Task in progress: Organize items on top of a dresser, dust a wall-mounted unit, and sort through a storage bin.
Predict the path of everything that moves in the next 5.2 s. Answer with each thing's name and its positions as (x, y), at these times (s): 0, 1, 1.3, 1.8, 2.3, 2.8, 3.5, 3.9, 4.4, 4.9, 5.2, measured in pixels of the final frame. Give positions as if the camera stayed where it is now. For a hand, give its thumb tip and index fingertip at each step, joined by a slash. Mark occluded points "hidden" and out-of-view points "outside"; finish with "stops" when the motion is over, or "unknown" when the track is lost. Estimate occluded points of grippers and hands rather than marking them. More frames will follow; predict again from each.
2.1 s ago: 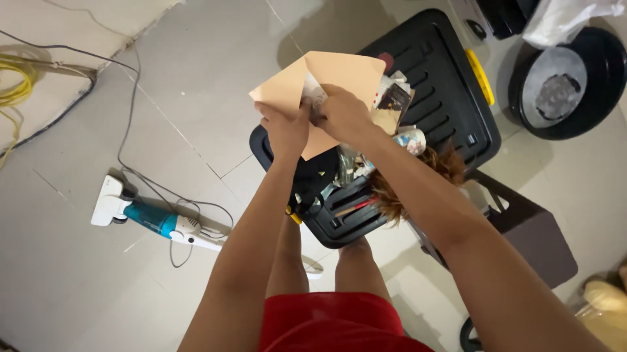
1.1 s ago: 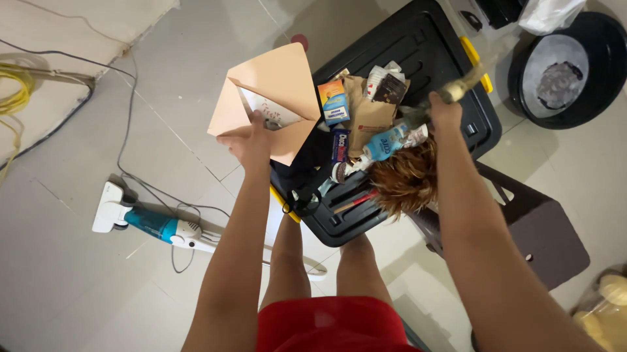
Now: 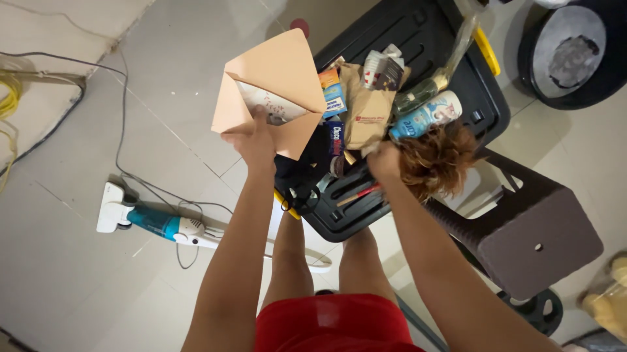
peach paper envelope: (271, 94) (351, 111) (346, 114) (338, 115) (304, 95) (263, 95) (271, 106) (285, 108) (286, 103) (361, 108) (368, 102)
small crumpled wrapper: (371, 149) (340, 129) (341, 126) hidden hidden hidden hidden hidden hidden hidden hidden
dark blue deodorant tube: (335, 142) (335, 142) (335, 142) (335, 142) (335, 142) (351, 139) (419, 104) (427, 80) stops
small white tube: hidden hidden hidden hidden hidden hidden (345, 124) (352, 124) (384, 112) (427, 108) (379, 119)
left hand: (261, 107)/(227, 119) (335, 132)/(274, 118) (337, 132)/(277, 121) (331, 132)/(273, 128) (290, 109)/(230, 109) (251, 114)/(206, 125) (262, 123)/(223, 126) (275, 124)/(226, 134) (278, 118)/(228, 131) (353, 107)/(293, 102) (361, 107)/(352, 102)
right hand: (370, 153)/(371, 143) (337, 134)/(336, 123) (344, 126)/(346, 127) (362, 127)/(359, 123) (336, 120)/(324, 114) (345, 148)/(354, 146) (398, 123)/(405, 120) (355, 141)/(358, 135) (390, 123)/(392, 130) (428, 125)/(424, 134) (379, 139)/(380, 132)

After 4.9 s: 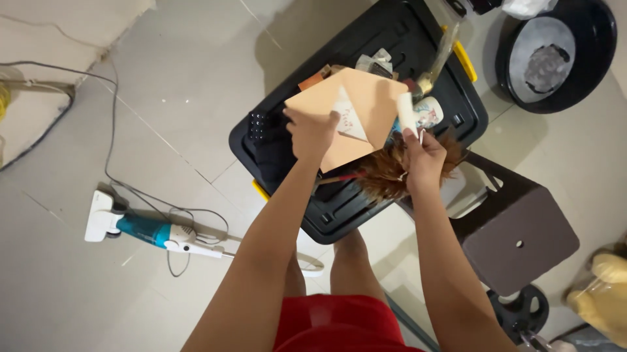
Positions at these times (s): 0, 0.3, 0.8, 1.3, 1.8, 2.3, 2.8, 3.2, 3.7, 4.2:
peach paper envelope: (347, 116) (353, 110) (365, 114) (365, 114) (365, 114) (365, 114) (365, 114) (365, 114) (365, 114) (361, 106)
small white tube: (407, 114) (363, 126) (290, 128) (290, 146) (286, 157) (262, 171) (267, 164) (259, 159) (257, 157) (255, 155)
white string: hidden hidden hidden (342, 176) (332, 165) (297, 137) (300, 149) (298, 140) (300, 133) (300, 133)
left hand: (339, 115)/(282, 111) (346, 115)/(338, 110) (306, 132)/(294, 119) (297, 153)/(282, 132) (296, 163)/(290, 150) (272, 173)/(266, 158) (275, 168)/(265, 149) (268, 163)/(258, 146) (266, 161)/(258, 145) (264, 158)/(257, 146)
right hand: (409, 130)/(406, 139) (364, 144)/(365, 138) (335, 171)/(337, 171) (345, 171)/(345, 172) (330, 164)/(334, 169) (299, 153)/(303, 151) (304, 166)/(306, 166) (311, 145)/(303, 145) (323, 133)/(318, 131) (336, 146)/(337, 138)

